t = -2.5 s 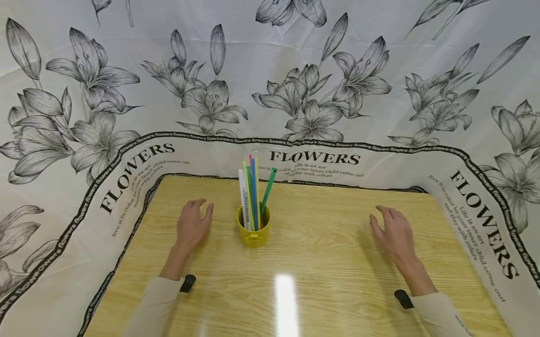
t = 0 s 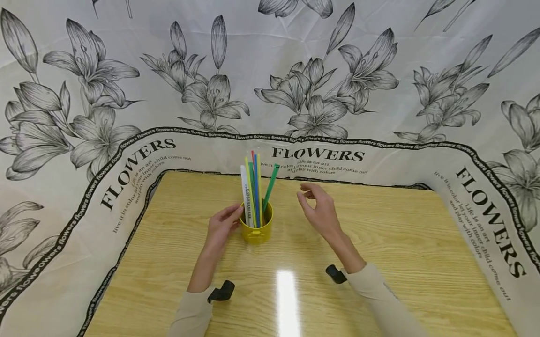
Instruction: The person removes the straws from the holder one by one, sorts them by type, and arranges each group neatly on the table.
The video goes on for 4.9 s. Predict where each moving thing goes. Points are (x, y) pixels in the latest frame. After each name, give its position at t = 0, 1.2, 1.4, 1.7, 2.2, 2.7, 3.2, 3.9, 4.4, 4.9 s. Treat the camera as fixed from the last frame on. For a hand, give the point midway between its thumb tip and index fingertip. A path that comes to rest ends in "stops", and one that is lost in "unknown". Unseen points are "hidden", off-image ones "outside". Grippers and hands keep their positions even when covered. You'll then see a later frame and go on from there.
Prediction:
green wrapped straw: (269, 192) (268, 191) (270, 191) (274, 186) (285, 180) (299, 179) (303, 196) (297, 225) (291, 235) (291, 239)
right hand: (306, 189) (276, 188) (277, 188) (281, 184) (296, 171) (312, 166) (316, 182) (309, 206) (302, 217) (299, 221)

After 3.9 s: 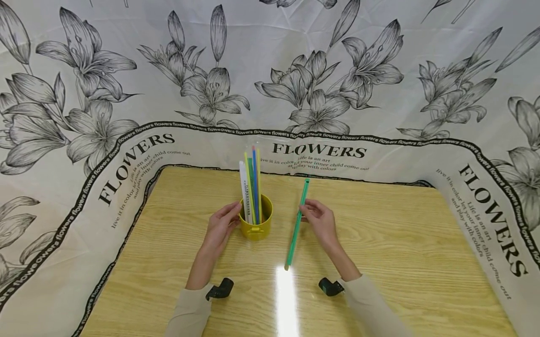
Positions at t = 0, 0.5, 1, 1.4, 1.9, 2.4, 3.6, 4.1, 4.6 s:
green wrapped straw: (298, 223) (292, 233) (291, 237) stops
right hand: (309, 203) (302, 214) (299, 218) (300, 212) (287, 196) (268, 193) (249, 196) (249, 194) (266, 186)

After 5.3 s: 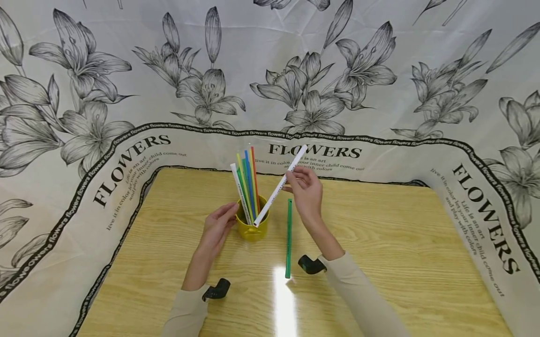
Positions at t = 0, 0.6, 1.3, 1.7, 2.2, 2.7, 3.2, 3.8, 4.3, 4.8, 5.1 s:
white paper-wrapped straw: (281, 184) (292, 201) (296, 229) (294, 236) stops
white paper-wrapped straw: (240, 193) (240, 193) (240, 193) (240, 193) (240, 193) (240, 193) (240, 193) (240, 193) (238, 195) (254, 189) (266, 185)
right hand: (297, 172) (306, 186) (307, 212) (303, 217) (302, 216) (294, 201) (273, 193) (254, 198) (251, 201) (262, 193) (275, 186)

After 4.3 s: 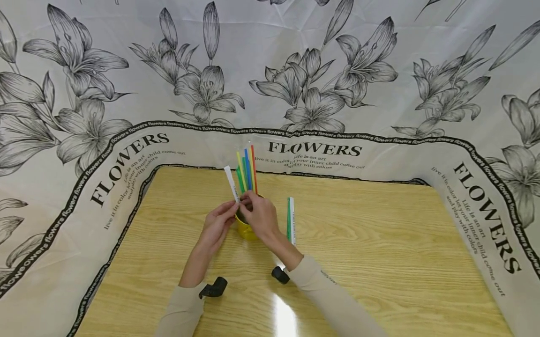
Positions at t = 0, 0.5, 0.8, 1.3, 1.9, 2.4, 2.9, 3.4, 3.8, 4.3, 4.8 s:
white paper-wrapped straw: (236, 194) (254, 188) (265, 184) (283, 184) (294, 203) (301, 219) (298, 231) (293, 236) (288, 235) stops
right hand: (250, 200) (261, 192) (274, 184) (294, 180) (306, 197) (312, 213) (309, 223) (306, 228) (306, 221) (300, 204) (288, 191)

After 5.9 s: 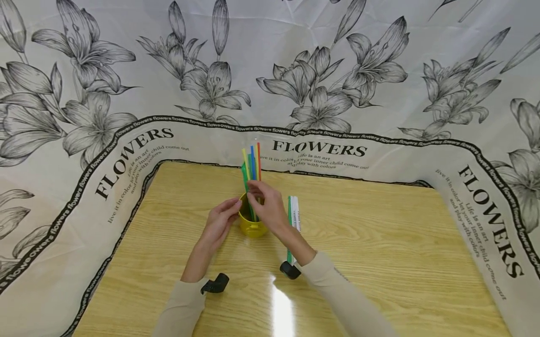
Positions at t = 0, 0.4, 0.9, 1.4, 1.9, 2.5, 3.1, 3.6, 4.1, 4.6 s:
green wrapped straw: (248, 190) (248, 191) (242, 194) (247, 192) (260, 188) (286, 184) (298, 198) (309, 213) (311, 224) (308, 234)
right hand: (255, 189) (257, 190) (249, 192) (254, 189) (270, 182) (302, 173) (311, 184) (318, 198) (320, 207) (316, 217)

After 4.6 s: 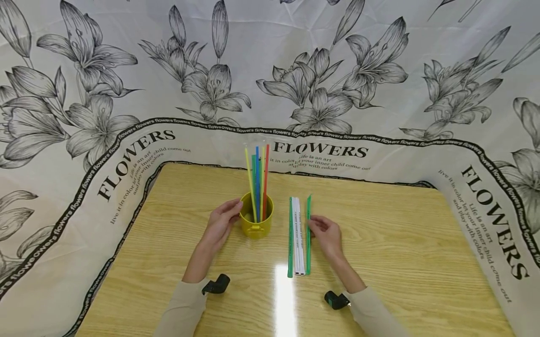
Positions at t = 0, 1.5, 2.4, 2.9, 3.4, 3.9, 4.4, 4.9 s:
right hand: (317, 218) (312, 211) (294, 191) (285, 182) (276, 178) (266, 178) (266, 181) (272, 179)

